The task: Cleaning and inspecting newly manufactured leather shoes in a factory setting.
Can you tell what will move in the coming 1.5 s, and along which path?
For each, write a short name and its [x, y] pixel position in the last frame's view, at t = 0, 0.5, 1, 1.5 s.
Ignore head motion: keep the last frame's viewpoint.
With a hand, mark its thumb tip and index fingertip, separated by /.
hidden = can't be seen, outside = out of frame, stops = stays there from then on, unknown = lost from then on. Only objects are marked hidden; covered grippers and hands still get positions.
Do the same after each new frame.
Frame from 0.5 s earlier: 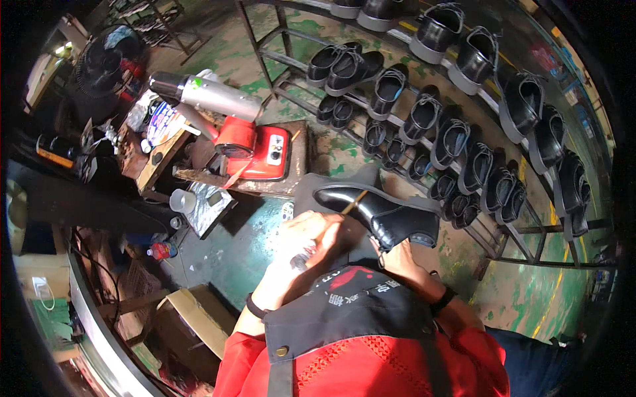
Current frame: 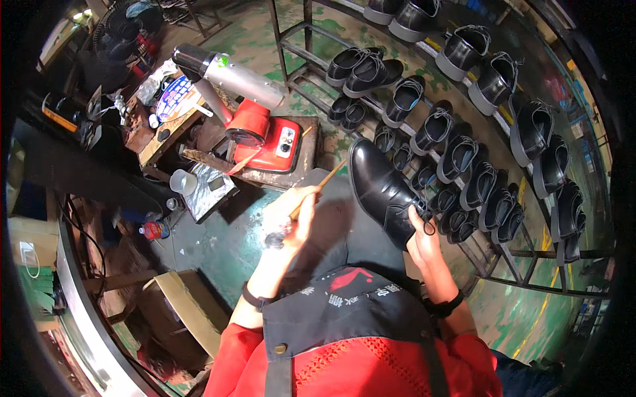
black leather shoe: [386, 192] [395, 198] [407, 202] [414, 172]
thin wooden brush: [316, 191] [360, 172] [373, 250] hidden
small gray bottle: [277, 236] [329, 210] [332, 278] [337, 195]
left hand: [307, 195]/[314, 191] [357, 178]/[357, 176] [364, 261]/[364, 259] [350, 206]/[360, 203]
right hand: [411, 208]/[410, 194] [420, 205]/[411, 197] [429, 198]/[415, 189] [441, 187]/[427, 180]

